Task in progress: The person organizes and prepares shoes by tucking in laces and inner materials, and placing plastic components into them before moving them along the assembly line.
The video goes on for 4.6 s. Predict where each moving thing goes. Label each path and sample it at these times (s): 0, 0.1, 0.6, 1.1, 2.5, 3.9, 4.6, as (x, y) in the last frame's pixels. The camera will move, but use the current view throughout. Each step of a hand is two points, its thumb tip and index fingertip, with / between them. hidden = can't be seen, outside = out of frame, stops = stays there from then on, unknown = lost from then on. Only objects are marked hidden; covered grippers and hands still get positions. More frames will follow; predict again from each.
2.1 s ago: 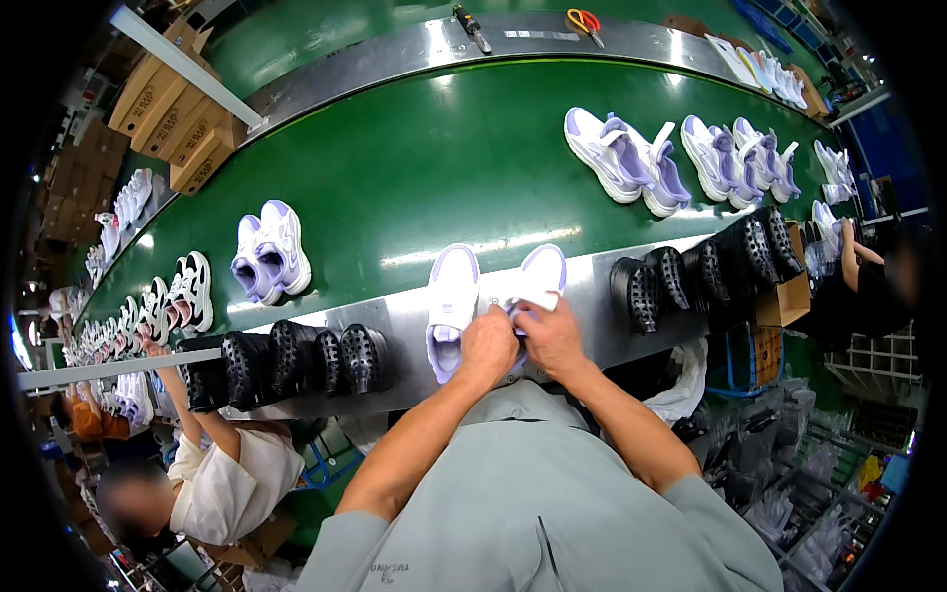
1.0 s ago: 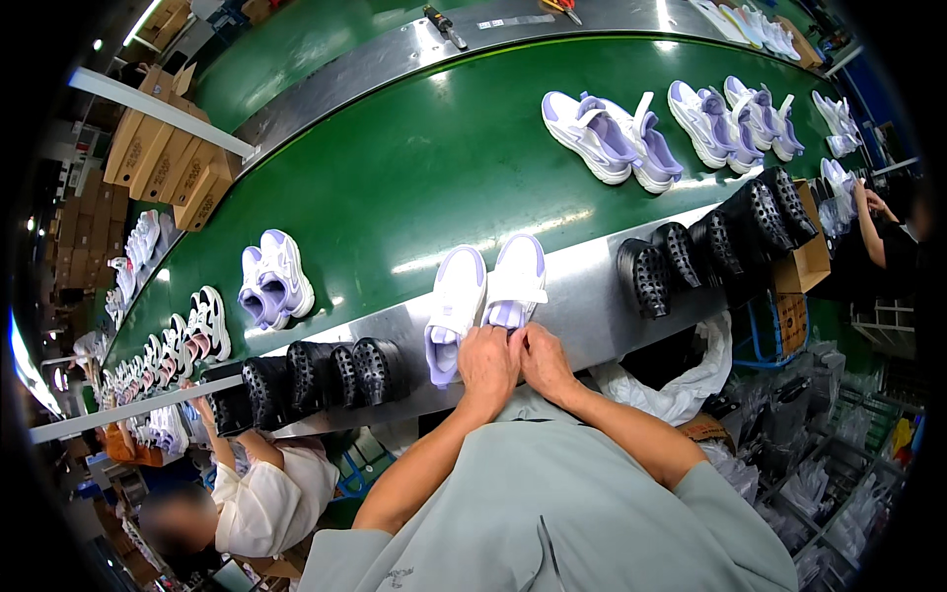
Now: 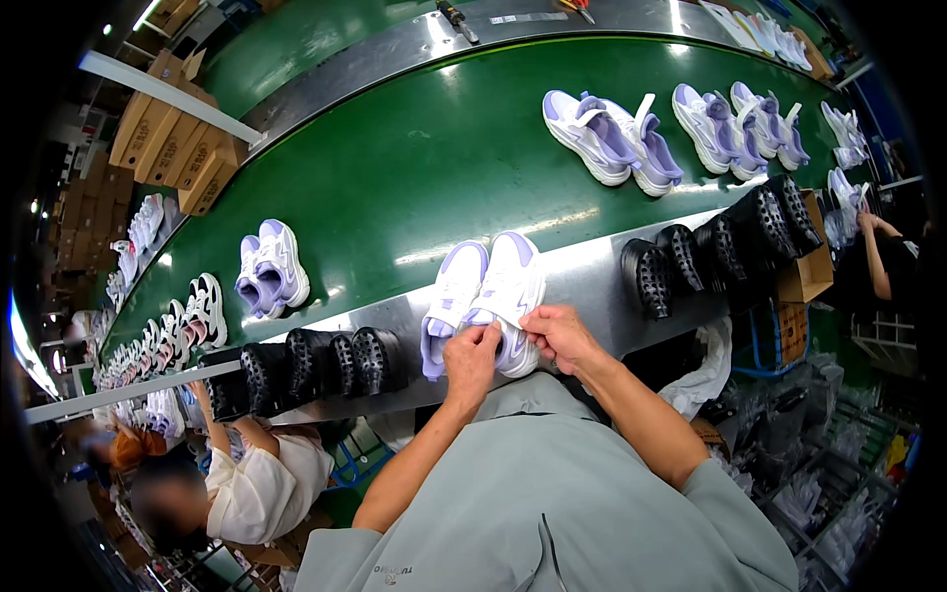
white and lavender sneaker: (453, 303) (453, 303) (453, 303) (459, 298) (352, 251) stops
white and lavender sneaker: (506, 299) (507, 299) (518, 300) (522, 296) (386, 222) stops
white and lavender sneaker: (586, 138) (586, 138) (586, 138) (586, 138) (523, 216) (464, 307) (464, 307)
white and lavender sneaker: (647, 151) (647, 151) (647, 151) (647, 151) (560, 188) (538, 279) (552, 263)
black perforated plastic shoe insert: hidden hidden hidden hidden hidden (560, 317) (567, 283)
left hand: (496, 324)/(495, 337) (496, 323)/(495, 336) (505, 343)/(486, 342) (472, 372)/(471, 349) (496, 306)/(480, 279) (544, 271)/(527, 274) (559, 299)/(536, 252)
right hand: (519, 319)/(525, 330) (517, 322)/(524, 333) (543, 333)/(550, 319) (538, 332)/(548, 307) (568, 232)/(579, 222) (572, 331)/(596, 335) (573, 291)/(586, 277)

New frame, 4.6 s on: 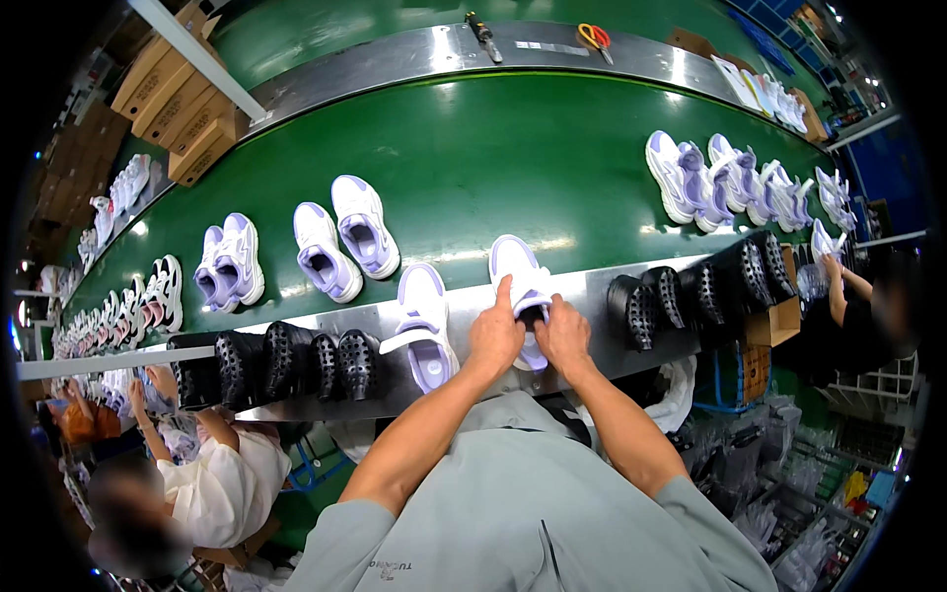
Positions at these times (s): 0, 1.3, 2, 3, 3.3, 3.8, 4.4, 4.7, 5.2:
white and lavender sneaker: (425, 327) (490, 309) (495, 292) (490, 297) (489, 297) (499, 298) (488, 300) (489, 303) (496, 317)
white and lavender sneaker: (519, 293) (570, 301) stops
black perforated plastic shoe insert: hidden (278, 340) (490, 387) hidden hidden hidden hidden hidden hidden
left hand: (522, 330)/(504, 281) (305, 376)/(275, 370) (487, 329)/(487, 325) (490, 303)/(489, 306) (488, 336)/(469, 310) (484, 329)/(483, 313) (493, 341)/(500, 327) (497, 353)/(503, 335) (472, 360)/(469, 331)
right hand: (537, 324)/(551, 312) (482, 371)/(495, 360) (502, 410)/(528, 376) (510, 341)/(507, 328) (506, 322)/(498, 294) (505, 324)/(503, 303) (521, 309)/(528, 315) (517, 315)/(523, 315) (495, 336)/(491, 320)

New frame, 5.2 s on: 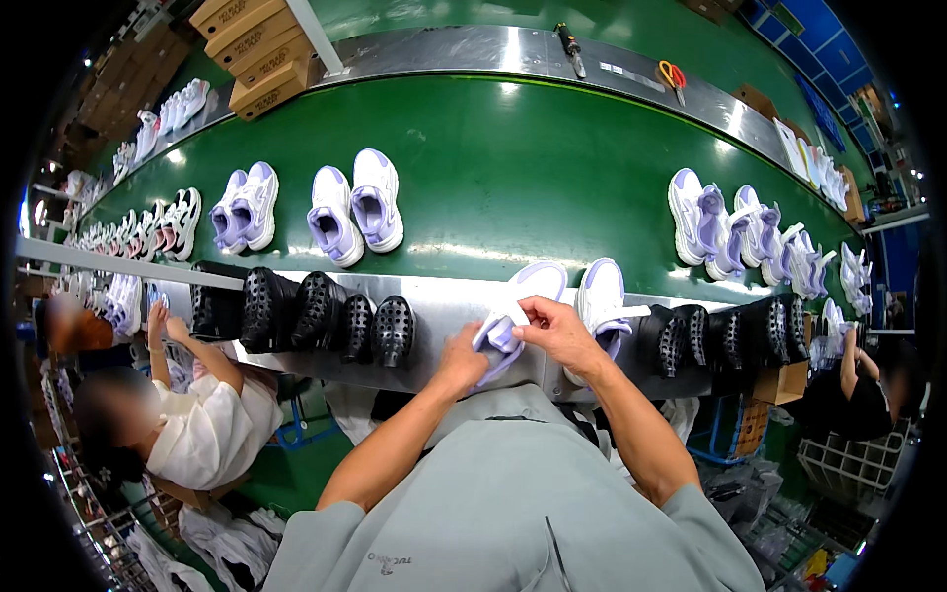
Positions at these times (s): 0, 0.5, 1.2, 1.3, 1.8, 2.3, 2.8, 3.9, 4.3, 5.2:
white and lavender sneaker: (516, 314) (502, 307) (511, 330) (514, 332) (551, 325) (526, 311) (531, 302) stops
white and lavender sneaker: (601, 308) (601, 308) (601, 308) (601, 308) (601, 308) (601, 308) (600, 316) (574, 305) (572, 303) (561, 311)
left hand: (484, 352)/(486, 322) (467, 305)/(509, 274) (484, 326)/(525, 292) (483, 329)/(524, 295) (477, 344)/(495, 302) (504, 359)/(493, 330) (551, 334)/(550, 324) (552, 353)/(544, 345) (551, 340)/(535, 340) (545, 329)/(537, 337)
right hand: (515, 331)/(514, 315) (528, 337)/(535, 342) (522, 344)/(528, 350) (527, 346)/(531, 351) (537, 381)/(540, 361) (622, 354)/(637, 348) (583, 343)/(583, 331) (540, 351)/(547, 356) (565, 339)/(560, 344) (555, 331)/(552, 341)

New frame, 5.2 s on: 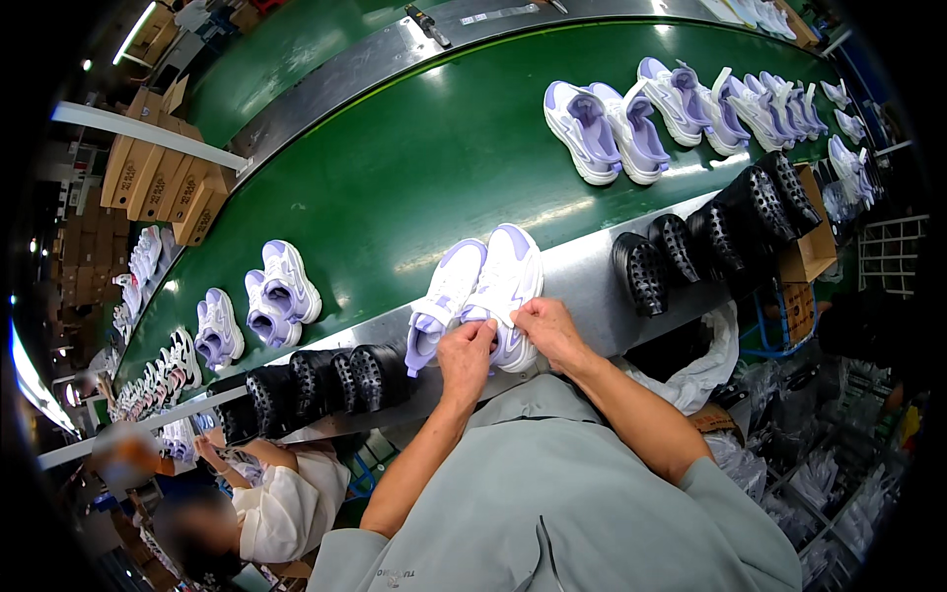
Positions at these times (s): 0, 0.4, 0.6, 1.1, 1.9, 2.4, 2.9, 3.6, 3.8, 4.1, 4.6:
white and lavender sneaker: (445, 300) (444, 294) (453, 290) (470, 291) (335, 248) (329, 255) stops
white and lavender sneaker: (505, 295) (508, 292) (507, 286) (517, 278) (375, 231) stops
white and lavender sneaker: (580, 133) (580, 133) (580, 133) (580, 133) (580, 133) (477, 257) (474, 319) (442, 314) stops
white and lavender sneaker: (633, 135) (633, 135) (633, 135) (633, 135) (633, 135) (527, 231) (514, 292) (517, 291) (517, 288) (535, 278) (542, 267)
black perforated plastic shoe insert: hidden hidden hidden hidden hidden hidden hidden (619, 296) (551, 332) (558, 298) (558, 286)
left hand: (492, 322)/(493, 330) (444, 369)/(442, 346) (457, 360)/(464, 338) (519, 355)/(518, 334) (382, 298)/(372, 271) (476, 303)/(435, 264) (474, 310)/(453, 264) (510, 282)/(492, 284) (519, 279)/(504, 280) (551, 293)/(543, 273) (548, 318)/(522, 275)
right hand: (510, 315)/(514, 325) (534, 325)/(546, 309) (520, 320)/(527, 302) (530, 314)/(530, 303) (618, 193)/(604, 149) (513, 299)/(518, 279) (727, 262)/(755, 255) (642, 321)/(665, 330) (567, 341)/(594, 348) (557, 316)/(576, 302) (563, 288)/(580, 283)

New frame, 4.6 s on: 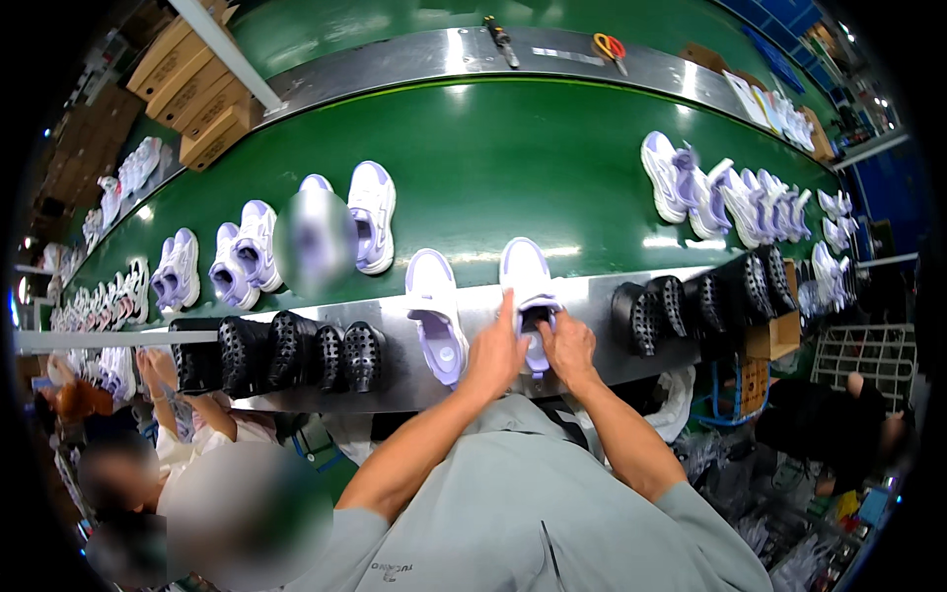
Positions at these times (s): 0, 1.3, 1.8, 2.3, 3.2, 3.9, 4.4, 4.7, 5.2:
white and lavender sneaker: (435, 315) (435, 315) (484, 295) (490, 316) (487, 312) (496, 309) (499, 300) (499, 315) (517, 314)
white and lavender sneaker: (528, 296) (564, 304) stops
black perforated plastic shoe insert: hidden (429, 332) (499, 376) (507, 317) hidden hidden hidden hidden hidden
left hand: (521, 346)/(506, 299) (438, 385)/(401, 354) (497, 330)/(489, 323) (489, 288)/(483, 298) (466, 342)/(451, 316) (484, 330)/(491, 321) (504, 349)/(507, 343) (478, 353)/(479, 334) (461, 349)/(466, 309)
right hand: (540, 322)/(556, 322) (457, 342)/(443, 334) (499, 398)/(534, 371) (512, 342)/(534, 336) (506, 329)/(490, 326) (523, 318)/(522, 316) (529, 315)/(527, 311) (522, 327)/(519, 319) (520, 339)/(519, 334)

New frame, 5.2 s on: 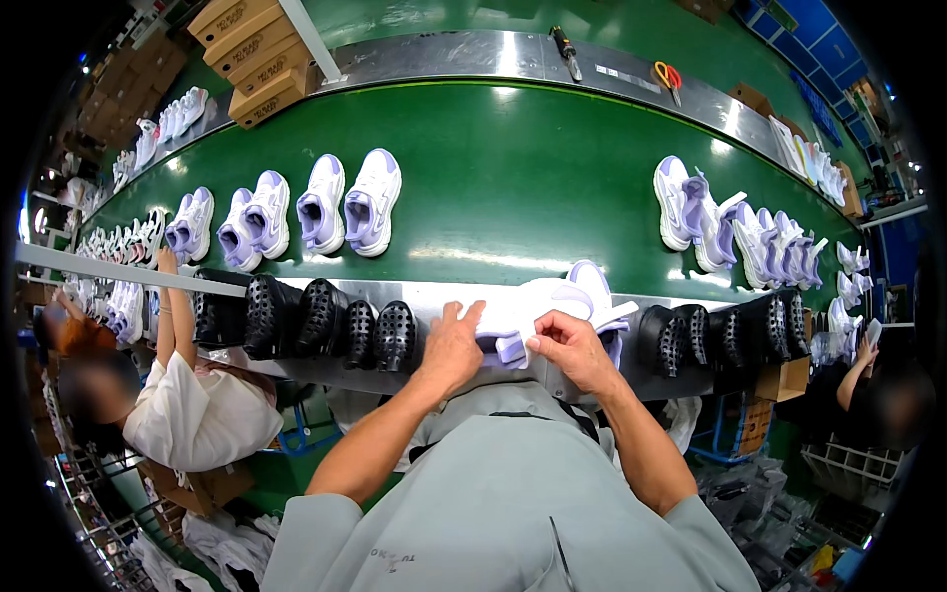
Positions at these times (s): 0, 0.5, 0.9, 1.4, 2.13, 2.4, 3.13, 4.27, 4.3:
white and lavender sneaker: (530, 317) (525, 302) (526, 313) (508, 315) (513, 314) (521, 304) stops
white and lavender sneaker: (596, 308) (596, 308) (596, 308) (596, 308) (620, 318) (611, 324) (597, 304) (578, 313) (578, 313)
left hand: (468, 343)/(480, 305) (476, 297)/(528, 266) (498, 309)/(543, 285) (490, 352)/(477, 332) (502, 364)/(484, 359) (571, 353)/(565, 340) (577, 354)/(578, 339) (545, 344)/(531, 351) (545, 344)/(531, 352)
right hand: (529, 341)/(529, 336) (541, 334)/(545, 342) (537, 342)/(547, 349) (527, 352)/(545, 342) (608, 352)/(622, 342) (592, 351)/(611, 339) (572, 350)/(585, 354) (566, 318)/(562, 336) (565, 315)/(562, 332)

